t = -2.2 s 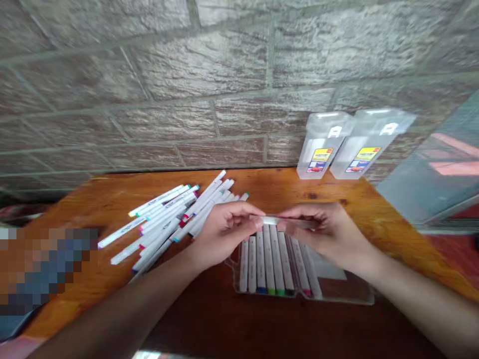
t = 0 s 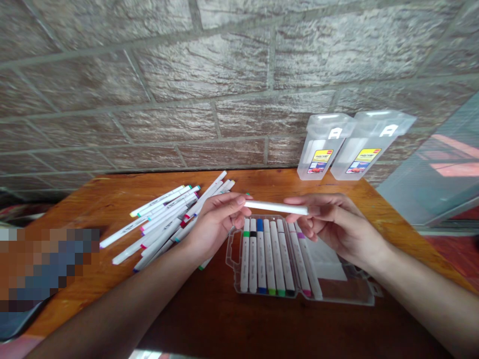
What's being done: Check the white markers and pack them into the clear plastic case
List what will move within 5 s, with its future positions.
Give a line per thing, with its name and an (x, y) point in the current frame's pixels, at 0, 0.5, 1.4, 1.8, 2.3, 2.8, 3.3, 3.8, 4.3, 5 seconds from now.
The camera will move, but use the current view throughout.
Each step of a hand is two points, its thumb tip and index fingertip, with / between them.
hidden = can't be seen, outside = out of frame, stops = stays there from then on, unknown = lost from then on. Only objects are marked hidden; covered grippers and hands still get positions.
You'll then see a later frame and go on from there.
left hand: (248, 199)/(253, 199) (247, 197)/(251, 199) (248, 203)/(257, 193) (254, 209)/(259, 194) (251, 203)/(258, 201) (253, 209)/(258, 200) (251, 205)/(255, 207) (254, 212)/(256, 205) (260, 216)/(262, 203) (261, 214)/(256, 211)
right hand: (306, 211)/(287, 200) (308, 209)/(289, 199) (301, 192)/(296, 194) (301, 193)/(297, 196) (302, 193)/(296, 194) (303, 193)/(297, 196) (301, 196)/(294, 198) (302, 198)/(294, 198) (300, 197)/(295, 196) (298, 202)/(297, 208)

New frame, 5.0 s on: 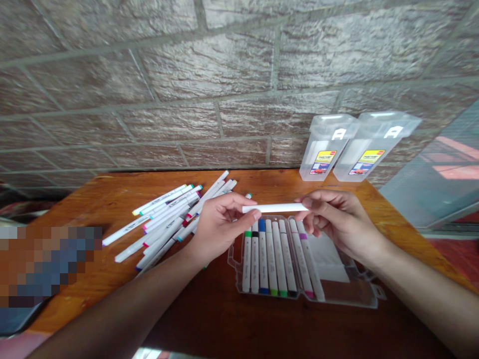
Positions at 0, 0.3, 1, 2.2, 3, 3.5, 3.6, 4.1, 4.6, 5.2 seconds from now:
white marker: (276, 207) (276, 208) (279, 207) (280, 216) (286, 232) (287, 232) (287, 232) (284, 231) (283, 223) (281, 216)
left hand: (264, 214)/(258, 211) (266, 215)/(260, 210) (255, 205)/(260, 206) (268, 219)/(266, 218) (274, 239)/(281, 232) (274, 238)/(280, 232) (274, 238)/(280, 231) (275, 234)/(280, 229) (264, 219)/(270, 216) (252, 205)/(259, 206)
right hand: (301, 203)/(300, 209) (302, 202)/(302, 211) (302, 200)/(300, 206) (288, 220)/(288, 216) (279, 239)/(283, 237) (280, 240)/(283, 239) (280, 241)/(282, 238) (279, 235)/(282, 236) (284, 227)/(284, 228) (289, 220)/(285, 216)

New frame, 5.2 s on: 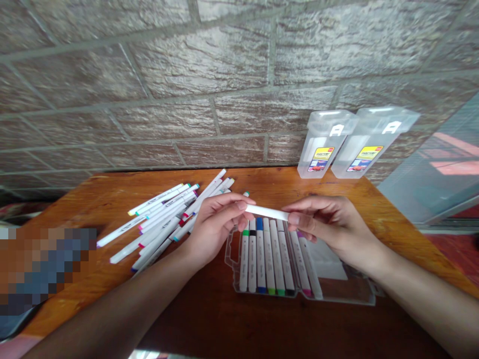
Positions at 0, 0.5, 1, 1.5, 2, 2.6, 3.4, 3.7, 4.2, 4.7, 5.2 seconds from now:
white marker: (278, 214) (274, 210) (274, 210) (274, 210) (274, 210) (273, 200) (277, 200) (279, 203) (277, 201) (277, 210) (283, 224)
left hand: (249, 204)/(255, 204) (246, 201)/(249, 200) (244, 200)/(249, 199) (246, 200)/(249, 199) (245, 199)/(249, 198) (250, 203)/(261, 197) (253, 207)/(265, 194) (259, 211)/(269, 198) (257, 206)/(260, 200) (263, 214)/(261, 210) (272, 229)/(268, 227)
right hand: (286, 218)/(282, 214) (299, 215)/(286, 206) (300, 218)/(285, 206) (302, 219)/(285, 205) (302, 221)/(286, 205) (299, 193)/(293, 194) (302, 188)/(299, 198) (304, 187)/(299, 199) (300, 194)/(298, 201) (287, 214)/(289, 213) (278, 230)/(282, 229)

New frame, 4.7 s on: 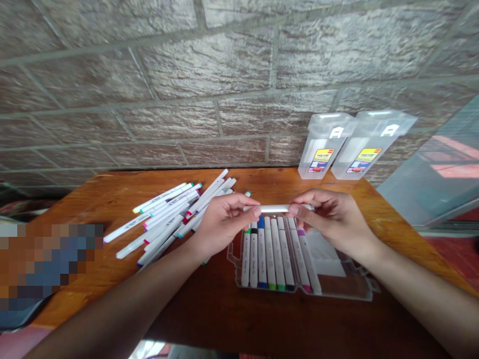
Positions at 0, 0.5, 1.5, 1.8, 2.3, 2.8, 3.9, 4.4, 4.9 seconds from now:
white marker: (278, 208) (283, 222) (284, 228) (283, 225) (280, 218) (279, 214) (277, 206) stops
left hand: (265, 212)/(262, 209) (273, 227)/(269, 225) (271, 232)/(273, 230) (270, 226)/(271, 224) (267, 214)/(270, 214) (261, 209)/(266, 209) (251, 198)/(257, 201) stops
right hand: (288, 213)/(290, 212) (279, 228)/(283, 227) (275, 234)/(282, 233) (277, 233)/(280, 232) (283, 220)/(277, 220) (286, 215)/(278, 212) (297, 205)/(287, 201) (304, 205)/(290, 199) (307, 208)/(290, 199)

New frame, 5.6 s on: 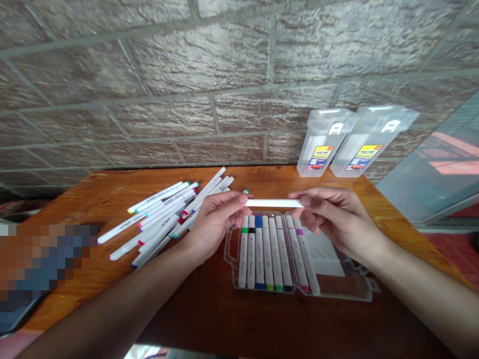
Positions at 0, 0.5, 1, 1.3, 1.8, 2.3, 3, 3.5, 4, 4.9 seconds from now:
left hand: (249, 196)/(253, 199) (248, 197)/(257, 194) (248, 201)/(260, 192) (252, 204)/(262, 192) (255, 207)/(263, 192) (253, 204)/(259, 193) (256, 207)/(259, 196) (252, 200)/(256, 199) (258, 207)/(256, 211) (263, 213)/(261, 206)
right hand: (299, 199)/(289, 196) (301, 192)/(298, 193) (301, 190)/(299, 191) (302, 187)/(298, 191) (301, 188)/(298, 191) (301, 188)/(297, 194) (305, 186)/(300, 189) (305, 188)/(298, 192) (302, 190)/(296, 195) (298, 192)/(296, 200)

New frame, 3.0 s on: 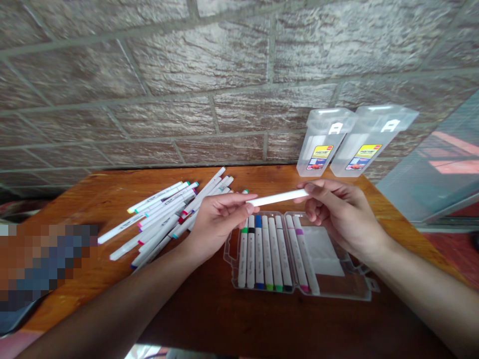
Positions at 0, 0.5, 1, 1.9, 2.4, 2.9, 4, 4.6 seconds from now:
white marker: (277, 197) (277, 199) (277, 204) (273, 203) (275, 202) (276, 204) (283, 225) (283, 226)
left hand: (255, 207)/(259, 196) (252, 200)/(255, 199) (257, 207)/(256, 211) (262, 213)/(261, 206) (257, 206)/(260, 202) (258, 206)/(258, 206) (271, 232)/(275, 227) (269, 229)/(274, 224)
right hand: (304, 186)/(300, 189) (304, 188)/(297, 192) (301, 190)/(296, 195) (298, 192)/(296, 200) (298, 192)/(296, 199) (295, 196)/(294, 205) (276, 232)/(283, 226) (275, 231)/(281, 231)

